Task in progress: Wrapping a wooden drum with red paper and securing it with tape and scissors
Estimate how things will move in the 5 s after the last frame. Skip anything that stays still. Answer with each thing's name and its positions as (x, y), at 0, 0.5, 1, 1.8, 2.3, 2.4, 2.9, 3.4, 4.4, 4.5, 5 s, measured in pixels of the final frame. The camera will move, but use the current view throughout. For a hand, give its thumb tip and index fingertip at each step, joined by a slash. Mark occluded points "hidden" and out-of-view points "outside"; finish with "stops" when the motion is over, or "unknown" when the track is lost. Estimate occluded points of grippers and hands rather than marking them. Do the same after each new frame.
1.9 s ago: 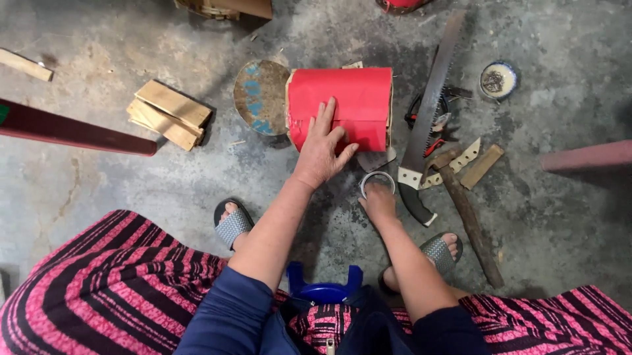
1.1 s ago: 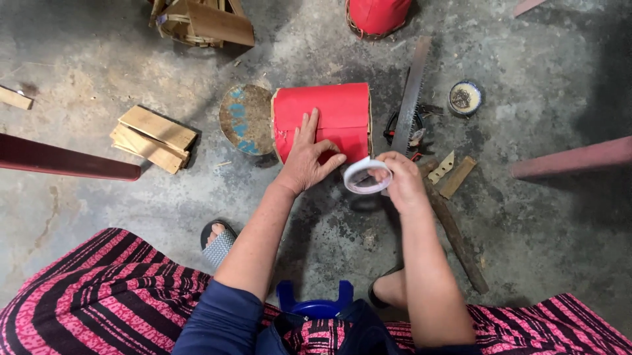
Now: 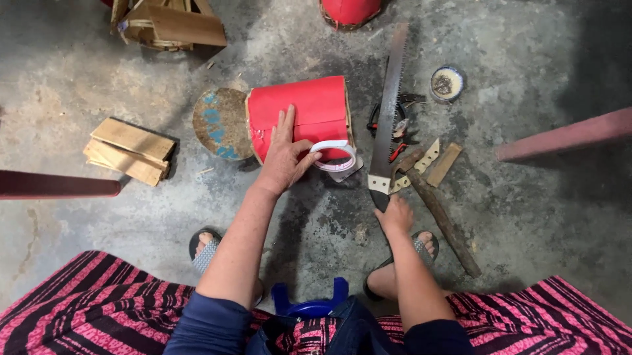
hand saw with black handle: (387, 123) (415, 125) (471, 121) (467, 126) stops
blue-handled scissors: (380, 110) (380, 110) (380, 110) (369, 85) (390, 110) (404, 108) (273, 155) (273, 161) (313, 249) (312, 248) (284, 241)
right hand: (378, 211)/(394, 201) (399, 199)/(413, 193) (451, 195)/(469, 187) (387, 117)/(406, 105) (418, 116)/(441, 112) (433, 125)/(452, 120) (368, 144)/(391, 131) (357, 147)/(379, 137) (378, 254)/(392, 238) (377, 254)/(386, 240) (363, 240)/(377, 228)

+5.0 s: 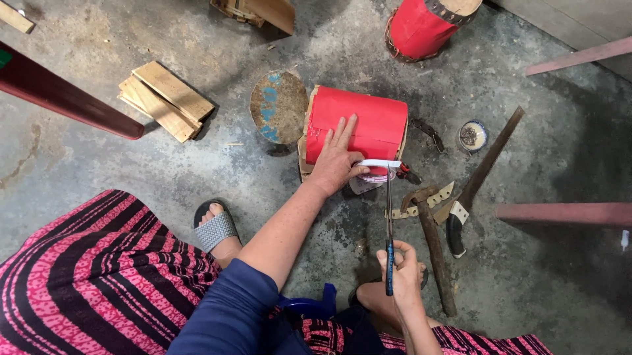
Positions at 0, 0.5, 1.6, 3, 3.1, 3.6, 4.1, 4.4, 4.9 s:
blue-handled scissors: (389, 235) (395, 231) (388, 216) (384, 214) (384, 214) (382, 215) (380, 210) stops
right hand: (382, 253)/(392, 245) (387, 253)/(397, 244) (378, 239)/(397, 235) (381, 234)/(383, 232) (382, 233)/(381, 233) (379, 235)/(383, 234) (384, 233)/(375, 228) (385, 233)/(377, 231) (380, 236)/(375, 233)

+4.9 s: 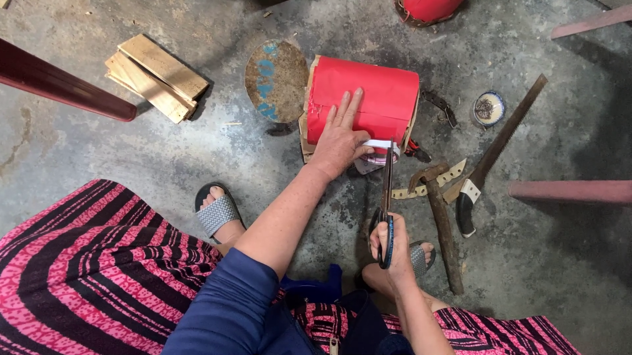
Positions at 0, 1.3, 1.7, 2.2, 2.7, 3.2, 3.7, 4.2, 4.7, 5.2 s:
blue-handled scissors: (385, 205) (391, 201) (394, 207) (388, 204) (393, 199) (394, 202) (392, 206) (429, 211) (415, 212) (398, 212)
right hand: (385, 221)/(381, 217) (390, 216)/(390, 213) (400, 225)/(389, 219) (379, 222)/(390, 214) (399, 216)/(388, 213) (397, 218)/(389, 217) (378, 226)/(405, 217) (407, 230)/(450, 218) (393, 240)/(402, 226) (381, 244)/(409, 226)

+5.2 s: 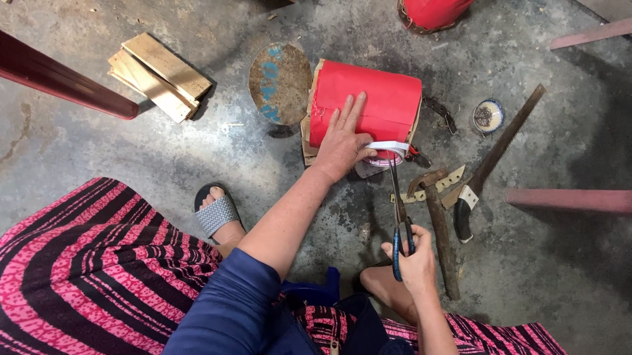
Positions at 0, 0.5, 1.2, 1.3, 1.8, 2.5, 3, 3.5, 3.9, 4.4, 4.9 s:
blue-handled scissors: (400, 215) (399, 198) (392, 186) (392, 187) (391, 186) (391, 185) (400, 197) (404, 198) (389, 197) (404, 201) (404, 201)
small white piece of tape: hidden hidden hidden hidden hidden hidden hidden (415, 170) (401, 172) stops
right hand: (383, 247)/(411, 230) (381, 229)/(414, 218) (370, 212)/(397, 203) (370, 211)/(396, 202) (374, 207)/(392, 203) (375, 203)/(390, 203) (384, 207)/(403, 200) (388, 211)/(405, 215) (375, 213)/(395, 212) (393, 170)/(412, 153) (373, 152)/(379, 152)

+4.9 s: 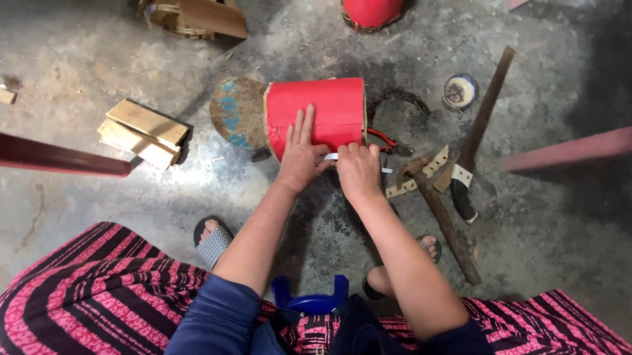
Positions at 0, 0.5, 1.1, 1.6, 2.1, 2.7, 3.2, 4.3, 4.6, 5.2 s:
white tape roll: (338, 159) (355, 168) (427, 205) (425, 213) stops
small white piece of tape: (387, 171) (387, 171) (387, 171) (387, 171) (387, 171) (386, 171) (385, 170) (370, 120) (360, 127) (350, 126)
left hand: (332, 163)/(329, 150) (336, 164)/(329, 155) (332, 153)/(323, 151) (334, 152)/(322, 151) (336, 153)/(323, 150) (337, 150)/(325, 151) (337, 149)/(325, 150) (334, 137)/(327, 102) (335, 131)/(327, 102) (341, 122)/(325, 98)
right hand: (339, 157)/(344, 157) (354, 166)/(359, 164) (440, 206)/(446, 209) (402, 170)/(407, 161) (394, 175)/(399, 172) (390, 177)/(398, 173) (389, 174)/(394, 173) (383, 125)/(386, 124) (373, 133)/(373, 132) (366, 132)/(368, 132)

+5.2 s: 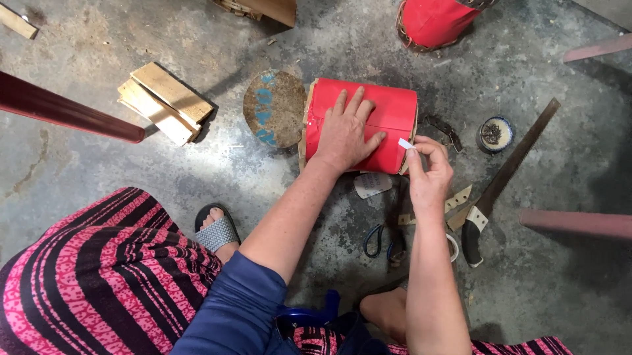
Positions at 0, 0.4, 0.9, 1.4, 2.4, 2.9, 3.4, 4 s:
small white piece of tape: (406, 144) (406, 143) (406, 146) (399, 139) (395, 129) stops
left hand: (383, 135)/(372, 106) (384, 132)/(376, 93) (384, 136)/(372, 101) (383, 122)/(367, 112) stops
right hand: (410, 151)/(413, 152) (410, 151)/(412, 153) (407, 155)/(409, 156) (405, 145)/(409, 145) (398, 135)/(407, 136) (405, 134)/(409, 137) (396, 135)/(411, 134) (406, 132)/(423, 129)

